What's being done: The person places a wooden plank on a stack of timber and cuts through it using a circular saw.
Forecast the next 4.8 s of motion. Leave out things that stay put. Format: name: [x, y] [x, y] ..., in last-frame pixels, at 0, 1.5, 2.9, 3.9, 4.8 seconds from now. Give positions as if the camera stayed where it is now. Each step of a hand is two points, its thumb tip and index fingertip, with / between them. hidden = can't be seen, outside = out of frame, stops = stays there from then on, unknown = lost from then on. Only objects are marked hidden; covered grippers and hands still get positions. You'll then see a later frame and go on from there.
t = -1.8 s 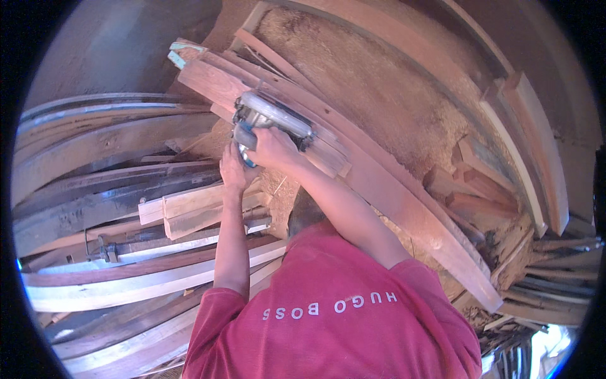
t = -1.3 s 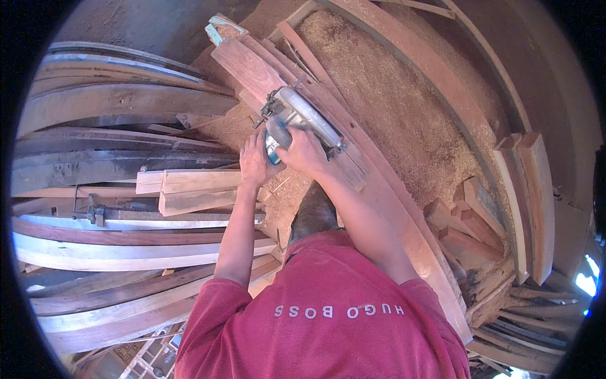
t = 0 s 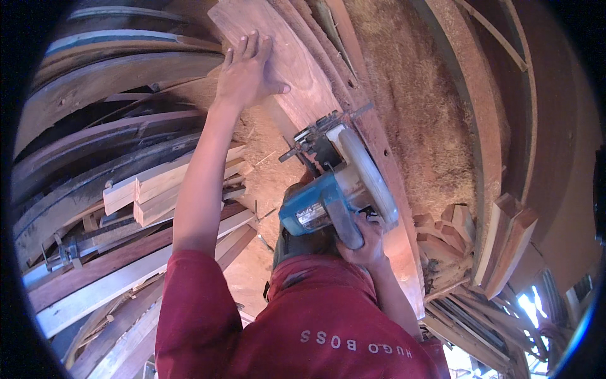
blue and silver circular saw: [336, 185] [338, 186] [344, 180] [336, 167] [329, 152]
left hand: [284, 87]/[268, 36] [285, 123]/[297, 110] [323, 209]/[308, 180] [310, 195]/[293, 164] [300, 181]/[284, 151]
right hand: [338, 242]/[347, 213] [341, 240]/[351, 211] [341, 213]/[349, 191] [319, 203]/[333, 175] [311, 189]/[320, 165]

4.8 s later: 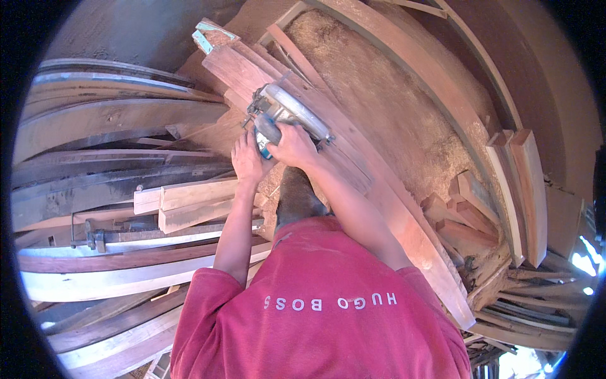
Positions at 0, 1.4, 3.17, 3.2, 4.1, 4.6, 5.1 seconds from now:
blue and silver circular saw: [282, 119] [279, 113] [274, 109] [275, 109] [276, 106] stops
left hand: [273, 154]/[252, 128] [267, 147]/[246, 120] [263, 140]/[241, 115] stops
right hand: [269, 144]/[277, 129] [261, 139]/[269, 124] [258, 130]/[261, 118] stops

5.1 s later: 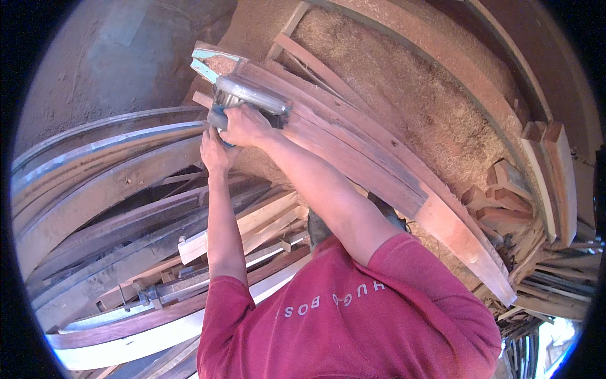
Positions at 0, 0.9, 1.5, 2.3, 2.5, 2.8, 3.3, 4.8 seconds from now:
blue and silver circular saw: [244, 107] [238, 102] [235, 98] [227, 87] [226, 86] [225, 90] [346, 122] [359, 276]
reddish wooden plank: [320, 136] [320, 136] [320, 136] [320, 136] [320, 136] [320, 136] [320, 136] [341, 121]
left hand: [242, 143]/[216, 126] [235, 137]/[214, 122] [233, 133]/[209, 118] [220, 122]/[197, 108] [218, 123]/[197, 108] [225, 121]/[203, 108] [310, 149]/[289, 116] [350, 156]/[382, 134]
right hand: [226, 132]/[229, 122] [220, 130]/[225, 119] [217, 125]/[223, 115] [205, 110]/[214, 101] [204, 110]/[212, 101] [216, 120]/[217, 107] [336, 176]/[344, 142] [356, 276]/[354, 279]

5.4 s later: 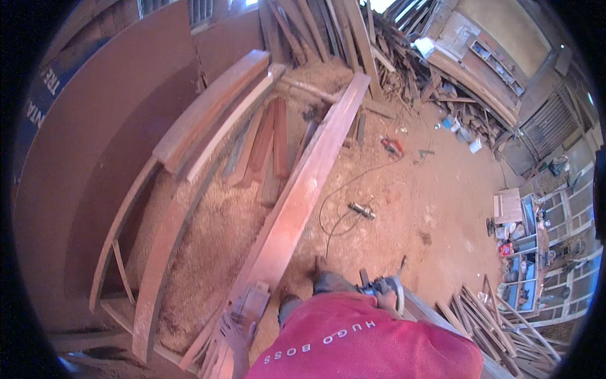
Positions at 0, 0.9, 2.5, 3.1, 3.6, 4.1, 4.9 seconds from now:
blue and silver circular saw: [383, 291] [405, 213] [390, 167] [380, 174] [378, 183] [377, 171] [378, 175]
left hand: [254, 325]/[225, 311] [405, 213]/[407, 224] [381, 164]/[379, 166] [381, 175]/[379, 176] [379, 180]/[378, 182] [365, 166]/[363, 167] [375, 174]/[374, 177]
right hand: [377, 292]/[384, 291] [401, 218]/[403, 215] [401, 179]/[396, 189] [397, 192]/[398, 200] [395, 197]/[395, 205] [404, 234]/[403, 234] [396, 191]/[401, 196]

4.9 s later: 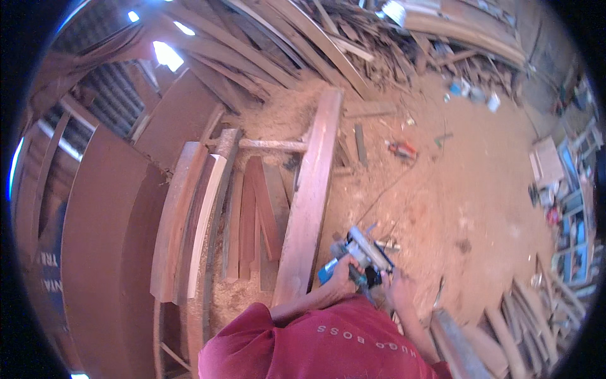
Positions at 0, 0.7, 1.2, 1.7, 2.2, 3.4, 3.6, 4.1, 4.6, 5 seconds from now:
blue and silver circular saw: [358, 260] [366, 250] [383, 246] [385, 250] [391, 248] [439, 254] [437, 256] [299, 335] outside [272, 373]
left hand: [353, 261]/[352, 264] [376, 254]/[373, 256] [390, 247]/[388, 250] [395, 252]/[394, 254] [392, 249]/[392, 252] [420, 263]/[416, 254] [359, 310]/[362, 311] outside/[292, 377] outside [301, 366]/outside
right hand: [385, 274]/[395, 273] [403, 260]/[400, 269] [416, 255]/[419, 259] [416, 250]/[414, 261] [419, 252]/[426, 250] [437, 233]/[437, 237] [436, 243]/[437, 245] [318, 337]/[312, 330] outside [281, 370]/[277, 368]

